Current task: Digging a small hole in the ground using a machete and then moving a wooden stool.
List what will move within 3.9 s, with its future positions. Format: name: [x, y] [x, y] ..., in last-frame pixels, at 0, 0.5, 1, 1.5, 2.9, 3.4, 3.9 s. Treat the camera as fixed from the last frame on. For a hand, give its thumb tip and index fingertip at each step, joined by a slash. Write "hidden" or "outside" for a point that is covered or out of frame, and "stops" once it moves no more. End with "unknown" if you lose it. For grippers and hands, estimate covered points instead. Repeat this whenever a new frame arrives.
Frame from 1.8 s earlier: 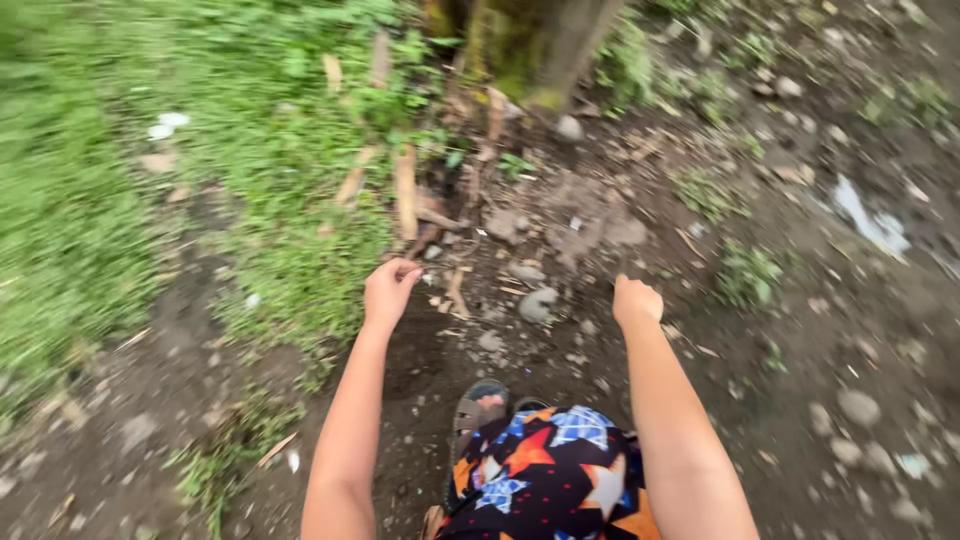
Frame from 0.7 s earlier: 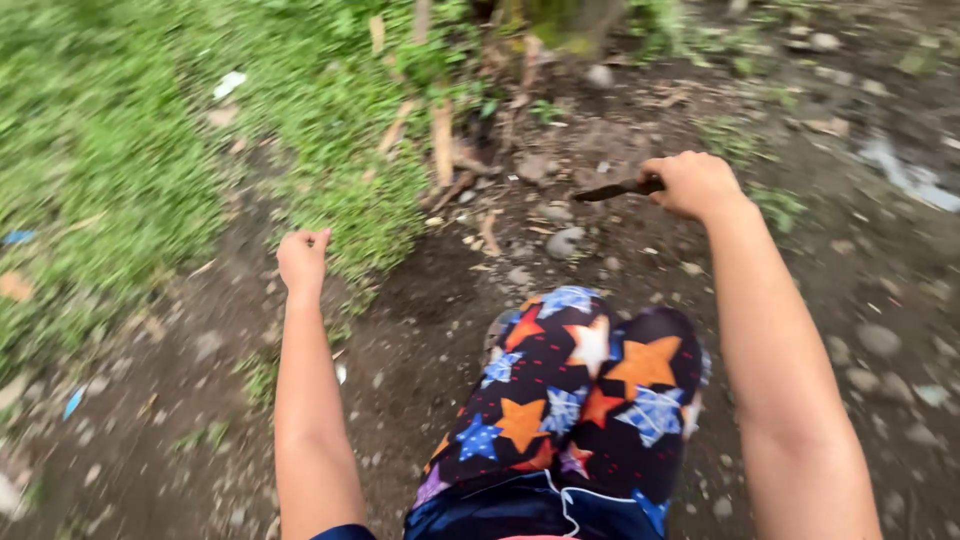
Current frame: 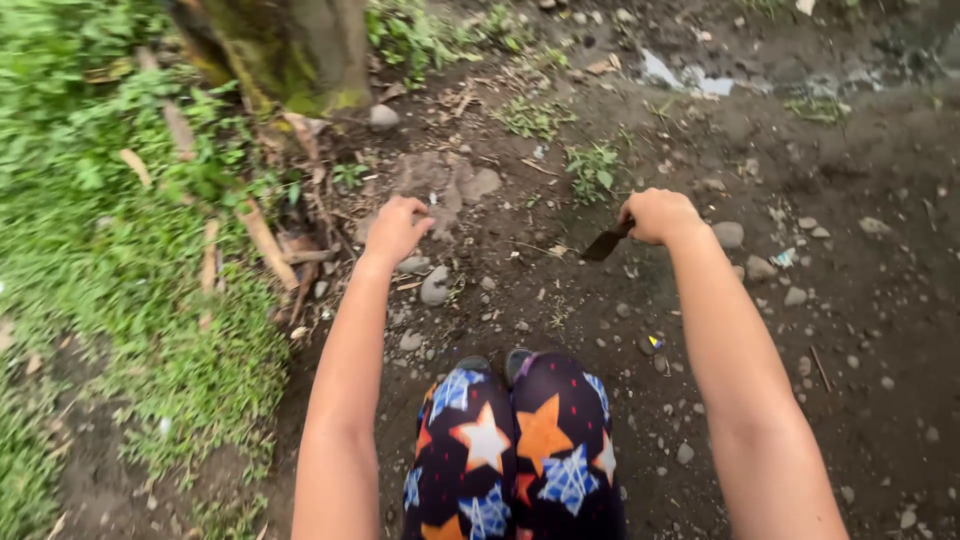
machete with dark handle: [612, 237] [619, 229] [619, 215] [611, 204] [608, 204] [605, 209] [594, 255]
small green seedling: [528, 204] [528, 204] [528, 204] [528, 204] [526, 196] [507, 193] [443, 245]
left hand: [430, 222]/[422, 213] [498, 210]/[497, 200] [504, 223]/[504, 210] [516, 207]/[513, 204] [521, 200]/[522, 199] [503, 196]/[501, 194] [441, 250]/[438, 250]
right hand: [637, 237]/[625, 224] [641, 226]/[638, 215] [633, 208]/[639, 198] [621, 198]/[624, 189] [619, 199]/[624, 190] [617, 203]/[620, 195] [605, 252]/[604, 245]

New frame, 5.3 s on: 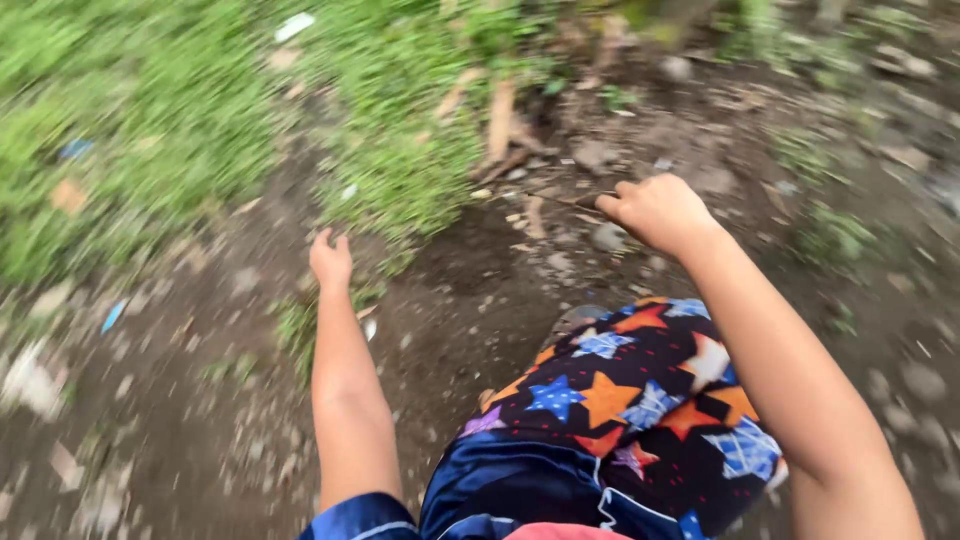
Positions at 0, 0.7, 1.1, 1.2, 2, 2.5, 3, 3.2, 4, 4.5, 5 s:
machete with dark handle: [585, 202] [910, 346] [942, 362] [942, 362] [946, 344] [932, 348] [953, 383] [948, 395] [847, 378] [855, 355] [893, 343]
left hand: [342, 238]/[327, 230] [696, 226]/[705, 209] [799, 241]/[813, 231] [792, 256]/[805, 247] [679, 341]/[700, 334] [695, 329]/[695, 325] [692, 333]/[703, 322] [693, 329]/[695, 324] stops
right hand: [626, 213]/[608, 204] [926, 359]/[938, 354] outside outside outside [949, 349]/outside outside outside [957, 416]/[925, 415] [955, 384]/[920, 386] outside/[950, 372]

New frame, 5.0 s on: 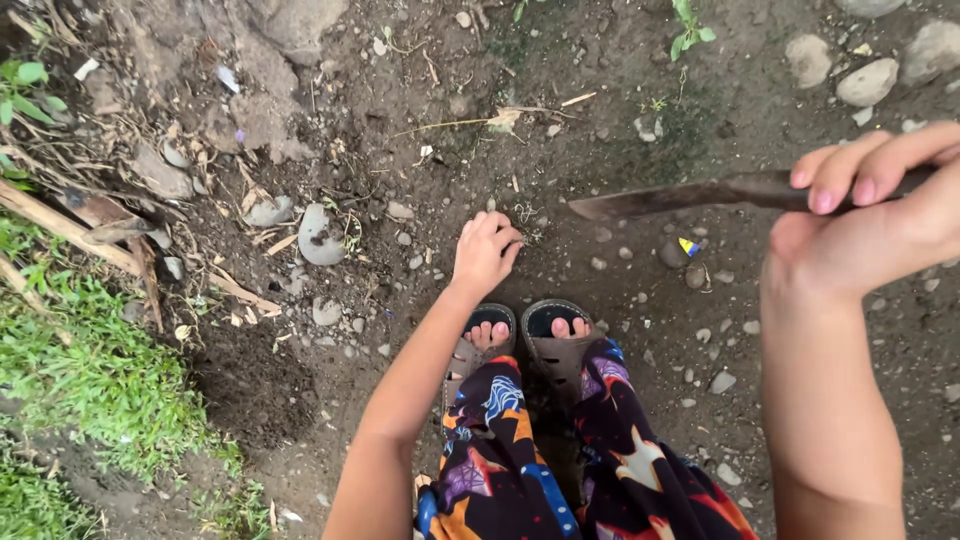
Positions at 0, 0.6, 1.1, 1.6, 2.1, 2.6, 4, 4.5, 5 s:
machete with dark handle: [742, 191] [690, 148] [619, 176] [680, 143] [640, 149] [692, 179] [736, 186] [683, 170] [725, 195]
right hand: [949, 153]/[862, 192] [846, 60]/[805, 98] [729, 80]/[713, 111] [827, 36]/[797, 79] [727, 45]/[721, 80] [817, 121]/[810, 138] [943, 108]/[884, 153] [801, 106]/[797, 124] [914, 131]/[894, 162]

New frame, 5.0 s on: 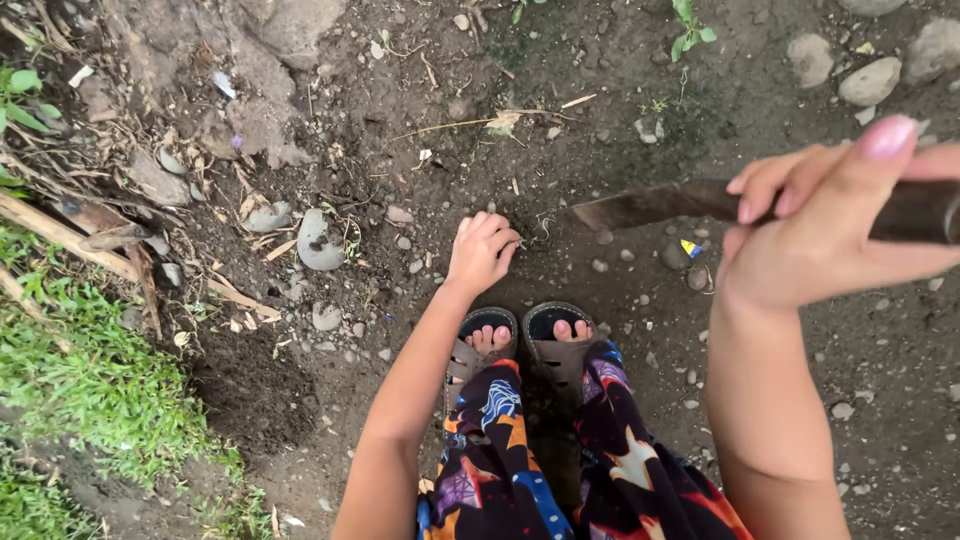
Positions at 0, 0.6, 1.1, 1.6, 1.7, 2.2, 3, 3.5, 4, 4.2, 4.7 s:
machete with dark handle: [713, 199] [683, 220] [728, 213] [682, 217] [686, 209] [669, 183] [746, 208] [682, 204] [728, 194] [669, 175] [722, 193]
right hand: [897, 136]/[879, 167] [800, 183]/[801, 199] [946, 157]/[875, 198] [812, 179]/[798, 194] [822, 172]/[807, 189] [797, 114]/[792, 142] [816, 120]/[796, 148] [804, 166]/[801, 183] [931, 145]/[867, 192] [786, 98]/[781, 126] [904, 122]/[883, 154]

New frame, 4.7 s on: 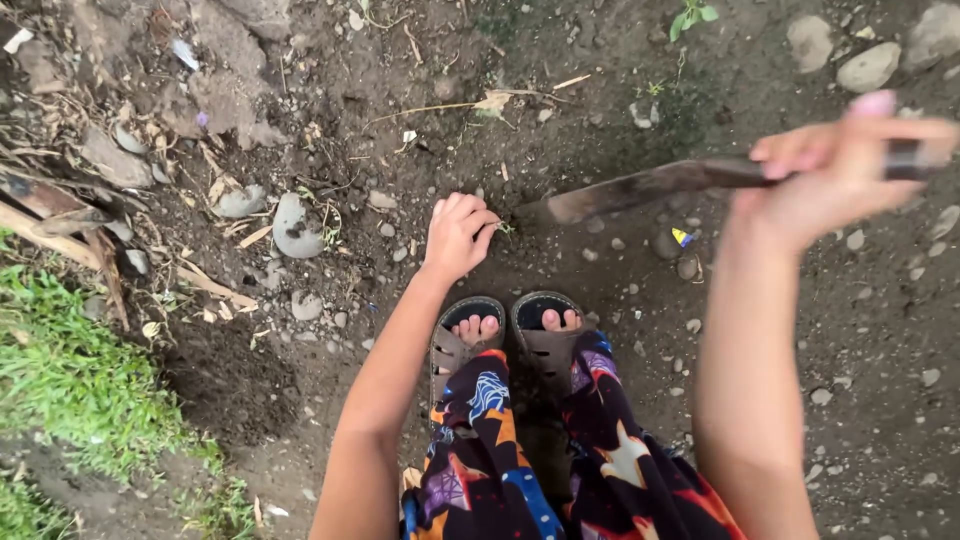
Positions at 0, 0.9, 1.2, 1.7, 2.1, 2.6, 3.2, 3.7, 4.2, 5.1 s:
machete with dark handle: [708, 174] [682, 178] [638, 186] [571, 210] [428, 357] outside outside outside outside outside
small wispy grass tuft: [506, 226] [473, 182] [472, 176] [406, 228] [257, 355] hidden hidden hidden hidden hidden
left hand: [493, 226]/[493, 222] [459, 184]/[452, 181] [453, 179]/[449, 172] [380, 217]/[378, 214] [253, 369]/[246, 363] [172, 514]/[170, 516] [168, 459]/[139, 461] [469, 319]/[446, 290] [741, 254]/[757, 222] [715, 213]/[715, 211]
right hand: [894, 100]/[871, 134] [832, 122]/[821, 148] [732, 177]/[750, 190] [612, 132]/[651, 150] [366, 348]/[407, 334] outside outside outside/[948, 538] outside outside

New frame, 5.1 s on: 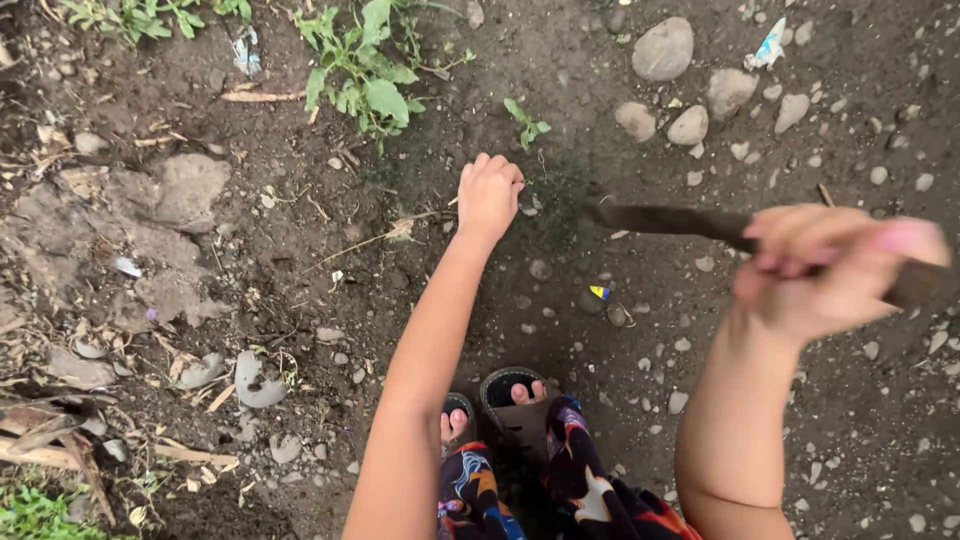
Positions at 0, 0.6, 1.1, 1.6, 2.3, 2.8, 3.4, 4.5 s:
machete with dark handle: [727, 226] [715, 180] [709, 179] [741, 201] [707, 197] [712, 169] [761, 191] [710, 177]
right hand: [905, 236]/[823, 263] [905, 166]/[840, 198] [898, 153]/[837, 185] outside/[894, 259] [888, 191]/[837, 219] [898, 133]/[840, 172] outside/[942, 232] [883, 153]/[831, 186]

